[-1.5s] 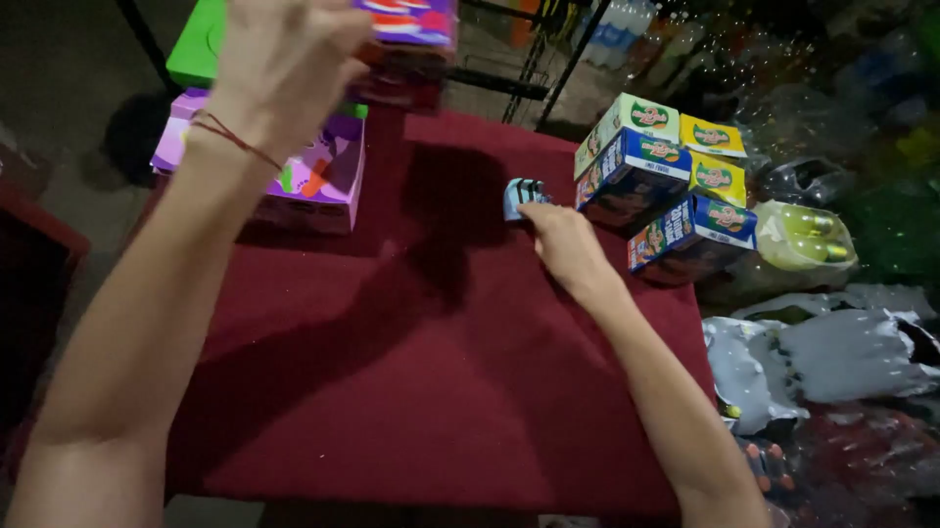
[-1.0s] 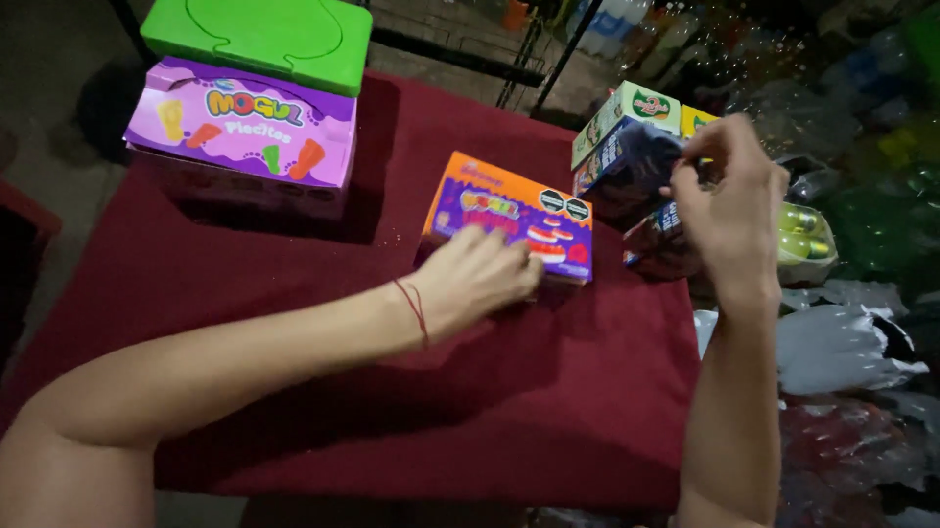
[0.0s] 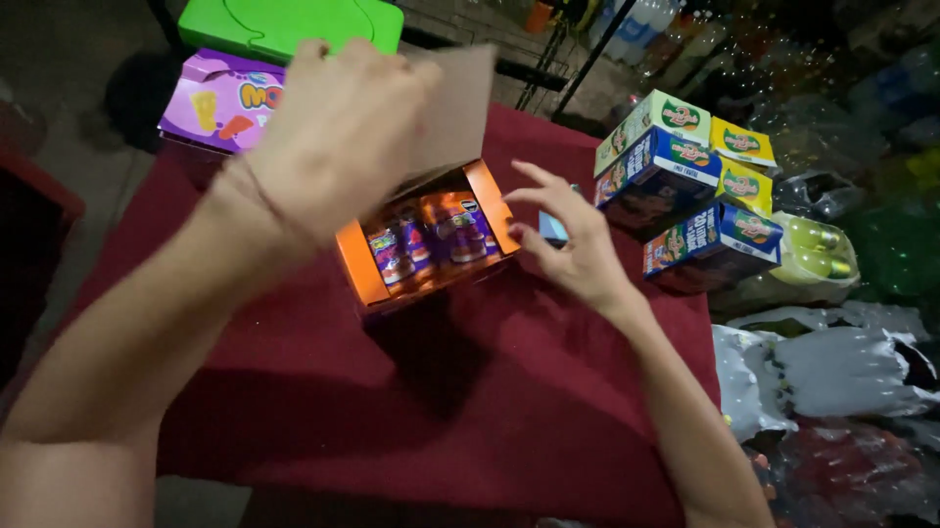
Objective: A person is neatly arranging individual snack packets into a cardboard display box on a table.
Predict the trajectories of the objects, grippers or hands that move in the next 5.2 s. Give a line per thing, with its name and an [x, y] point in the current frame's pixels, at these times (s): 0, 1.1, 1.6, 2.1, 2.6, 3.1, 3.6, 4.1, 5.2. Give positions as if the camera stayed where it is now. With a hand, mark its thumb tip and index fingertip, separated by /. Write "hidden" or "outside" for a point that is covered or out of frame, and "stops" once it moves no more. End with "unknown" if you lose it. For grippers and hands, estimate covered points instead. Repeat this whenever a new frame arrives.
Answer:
orange and purple cardboard display box: [426, 242] [459, 239] [424, 252] [422, 260] [418, 278] [374, 263] stops
pink Mogul Piecitos box: [228, 114] [229, 93] outside outside outside stops
orange and purple snack packet: hidden hidden hidden hidden hidden [421, 252] [531, 121] [518, 133] [493, 139]
left hand: [401, 108]/[412, 113] [133, 123]/[139, 125] [266, 10]/outside [294, 52]/[294, 31] [365, 85]/[381, 87] [517, 126]/[543, 112] [522, 118]/[535, 96] [487, 132]/[482, 86] [463, 72]/[477, 70]
right hand: [510, 227]/[507, 202] [502, 267]/[520, 221] [476, 331]/[510, 282] [472, 229]/[467, 190] [460, 200]/[456, 195] [404, 239]/[413, 231] [553, 102]/[562, 104] [518, 135]/[535, 106] [400, 257]/[390, 239]

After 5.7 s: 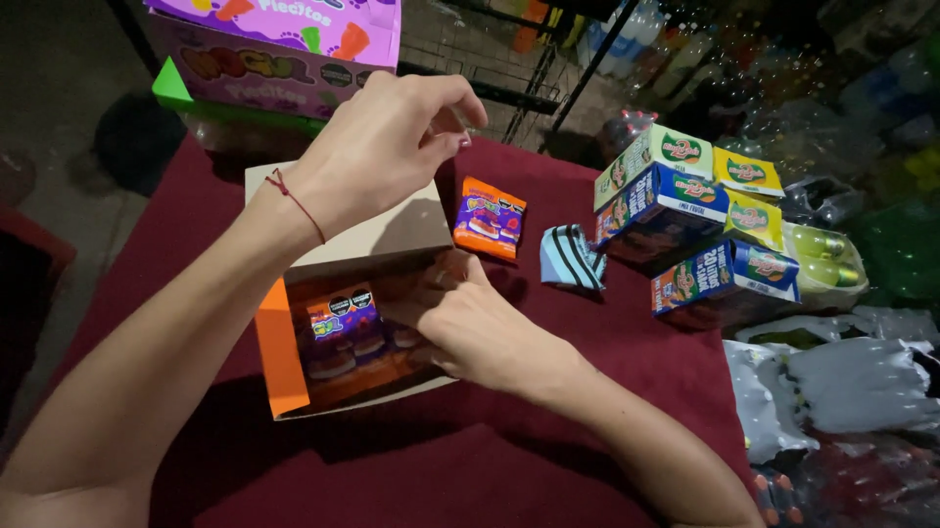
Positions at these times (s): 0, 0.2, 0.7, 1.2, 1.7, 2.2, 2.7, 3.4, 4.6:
light blue striped cloth: [571, 258] [571, 258] [571, 258] [571, 258] [571, 258] [571, 258] [571, 258] hidden [556, 272]
orange and purple snack packet: hidden [404, 313] [545, 139] [522, 155] [522, 221] [485, 234] [487, 259] stops
orange and purple snack packet: hidden hidden hidden hidden hidden hidden [346, 342] [430, 245] [542, 244]
left hand: [463, 138]/[476, 131] [464, 138]/[478, 137] [464, 40]/[508, 96] [515, 147]/[526, 150] [495, 137]/[481, 76] [498, 131]/[485, 66] [494, 119]/[481, 50] [493, 83]/[481, 42] [489, 102]/[485, 47]
right hand: [439, 350]/[455, 342] [435, 336]/[443, 346] [566, 172]/[565, 180] [535, 180]/[550, 157] [521, 240]/[528, 217] [511, 253]/[515, 237] [407, 324]/[388, 311] [484, 247]/[464, 213] [583, 259]/[583, 252]

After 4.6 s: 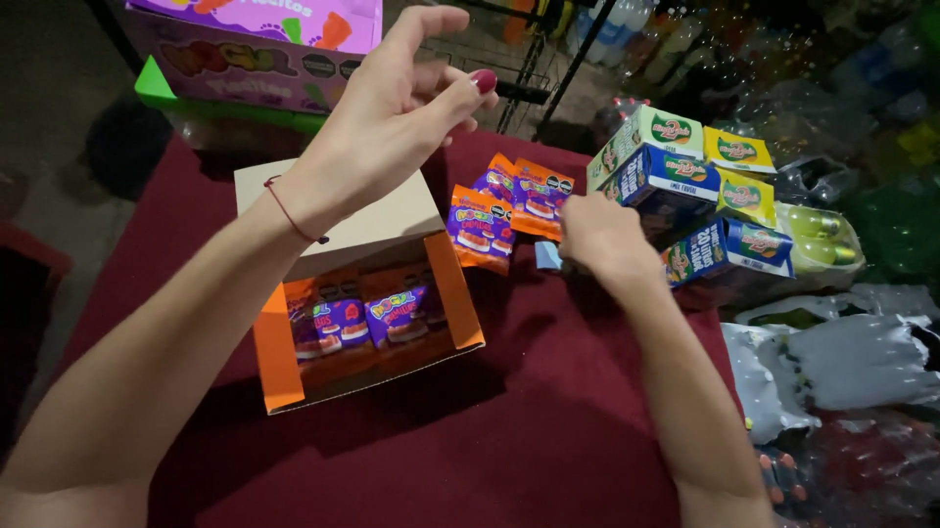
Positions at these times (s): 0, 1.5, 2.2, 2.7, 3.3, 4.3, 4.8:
light blue striped cloth: [552, 257] [543, 320] stops
orange and purple snack packet: [402, 323] [390, 321] [420, 278] [541, 151] [544, 150] [543, 220] [544, 224]
left hand: [475, 82]/[469, 27] [480, 85]/[477, 17] [479, 78]/[478, 8] [529, 134]/[545, 165] [524, 174]/[522, 118] [495, 119]/[473, 22] [485, 86]/[445, 40]
right hand: [579, 243]/[579, 237] [399, 317]/[396, 309] [459, 276]/[391, 221] [538, 218]/[544, 140] [542, 187]/[549, 161] [531, 207]/[520, 185] [349, 379]/[302, 297]

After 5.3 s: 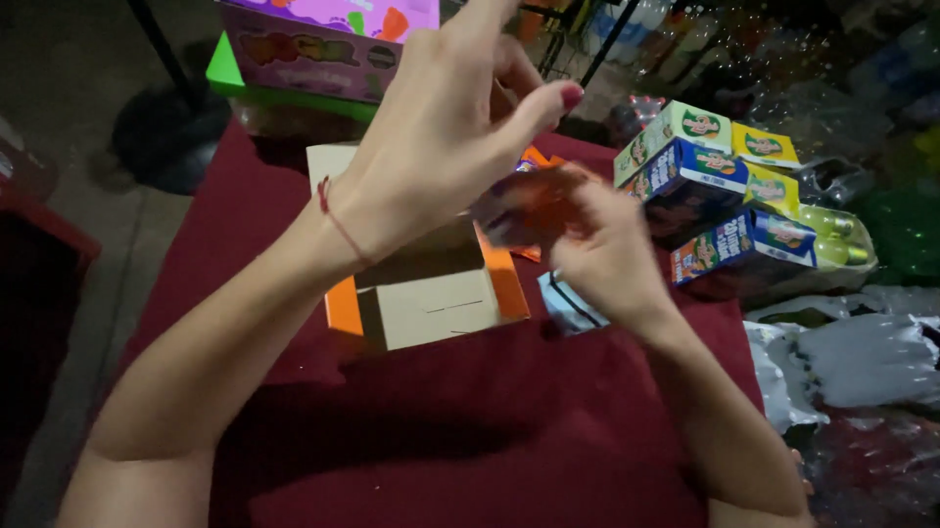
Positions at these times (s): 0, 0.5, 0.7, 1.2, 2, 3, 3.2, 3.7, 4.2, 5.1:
orange and purple cardboard display box: [423, 282] [421, 287] [389, 269] [321, 252] stops
light blue striped cloth: [571, 305] [571, 305] [571, 305] [578, 306] [515, 219] [512, 262] [528, 225] [522, 282] [544, 229] [596, 217]
orange and purple snack packet: [526, 208] [632, 237] [536, 234] [497, 235] [501, 241] [538, 235] [507, 246] [496, 233] [488, 232] [495, 213]
left hand: [570, 90]/outside [672, 298]/[610, 269] [588, 221]/[547, 227] [508, 214]/[500, 217] [484, 192]/[519, 211] [495, 210]/[541, 222] [478, 191]/[522, 202] [464, 204]/[502, 215] [465, 196]/[495, 203] [491, 219]/[503, 214]
right hand: [539, 231]/[503, 197] [634, 256]/[659, 210] [592, 258]/[582, 235] [540, 317]/[549, 272] [491, 274]/[505, 213] [512, 280]/[493, 252] [531, 260]/[520, 220] [518, 312]/[496, 288] [502, 287]/[507, 242] [583, 219]/[576, 202]

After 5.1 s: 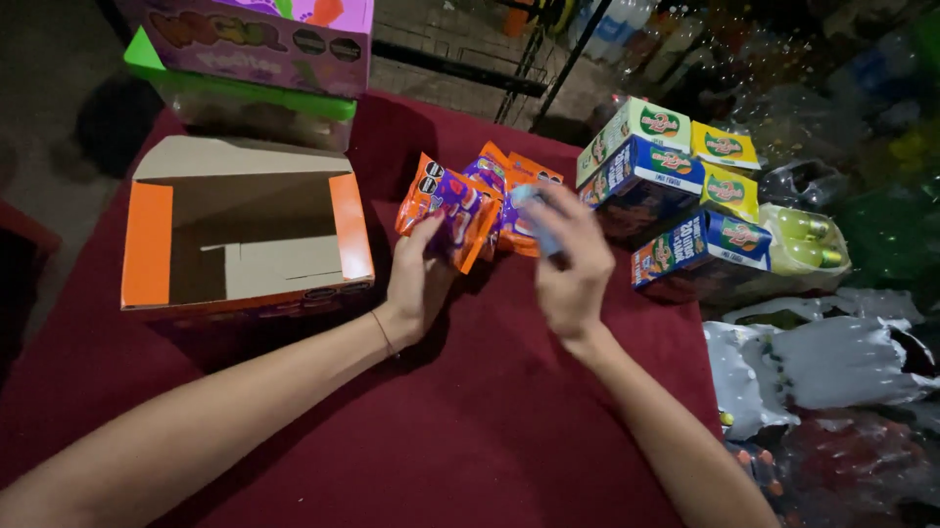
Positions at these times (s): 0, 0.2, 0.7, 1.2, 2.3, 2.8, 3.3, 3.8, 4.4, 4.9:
light blue striped cloth: [535, 217] [461, 268] [489, 236] [466, 245] [479, 301] [479, 301] [479, 301] [479, 301] [479, 301] [491, 302]
orange and purple snack packet: [519, 220] [519, 220] [519, 220] [519, 220] [519, 220] [519, 220] [519, 220] [528, 213] [491, 218] [474, 222]
orange and purple snack packet: [449, 211] [447, 207] [460, 220] [465, 211] [521, 240] [259, 229] [240, 258] stops
left hand: [443, 217]/[458, 212] [439, 207]/[458, 203] [434, 203]/[462, 207] [423, 197]/[490, 206] [463, 224]/[495, 227] [485, 245]/[509, 236] [484, 231]/[506, 228] [466, 239]/[478, 224] [489, 242]/[481, 204] [480, 227]/[467, 215]
right hand: [533, 219]/[523, 201] [471, 288]/[443, 271] [511, 256]/[487, 221] [433, 347]/[450, 235] [537, 222]/[559, 179] [270, 206]/[254, 161] [238, 248]/[214, 203] [522, 216]/[531, 168] [469, 241]/[479, 172] [485, 315]/[497, 276]

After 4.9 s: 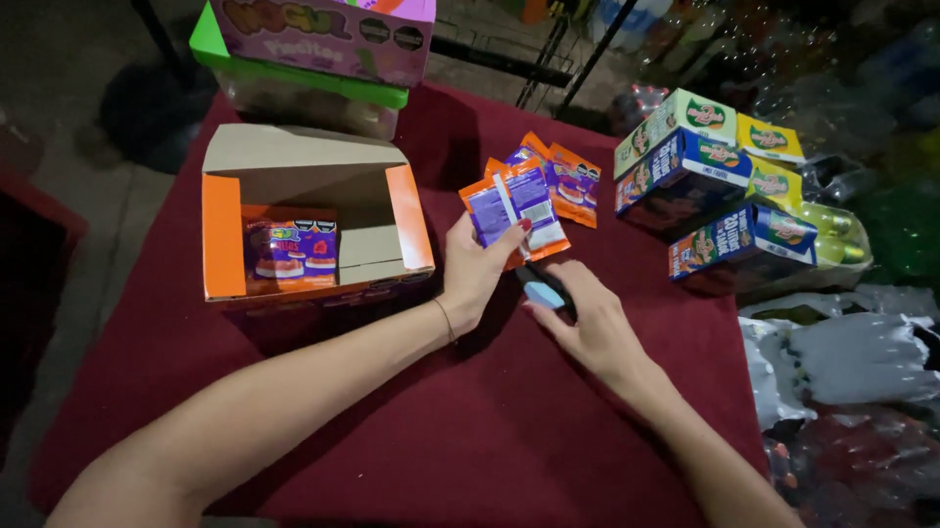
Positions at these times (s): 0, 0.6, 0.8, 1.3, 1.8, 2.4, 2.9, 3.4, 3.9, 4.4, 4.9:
light blue striped cloth: [546, 292] [526, 215] [513, 232] [530, 211] [522, 208] [549, 235] [546, 207] [613, 217] [621, 226] [602, 217] [530, 268]
orange and purple snack packet: [515, 213] [489, 210] [495, 202] [493, 211] [506, 230] [521, 258] [519, 245] [560, 212] [548, 216] [518, 222] [503, 213]
left hand: [526, 218]/[510, 206] [492, 201]/[493, 214] [486, 189]/[494, 209] [478, 185]/[496, 203] [470, 181]/[524, 191] [514, 203]/[557, 205] [487, 205]/[525, 218] [535, 221]/[510, 182] [527, 232]/[533, 239] [519, 213]/[523, 197] [510, 192]/[511, 224]
right hand: [527, 305]/[541, 267] [513, 248]/[516, 211] [500, 277]/[497, 240] [541, 260]/[520, 229] [495, 283]/[515, 212] [480, 320]/[497, 216] [489, 293]/[541, 210] [592, 232]/[582, 194] [576, 216]/[582, 208] [579, 232]/[584, 207] [517, 295]/[507, 275]

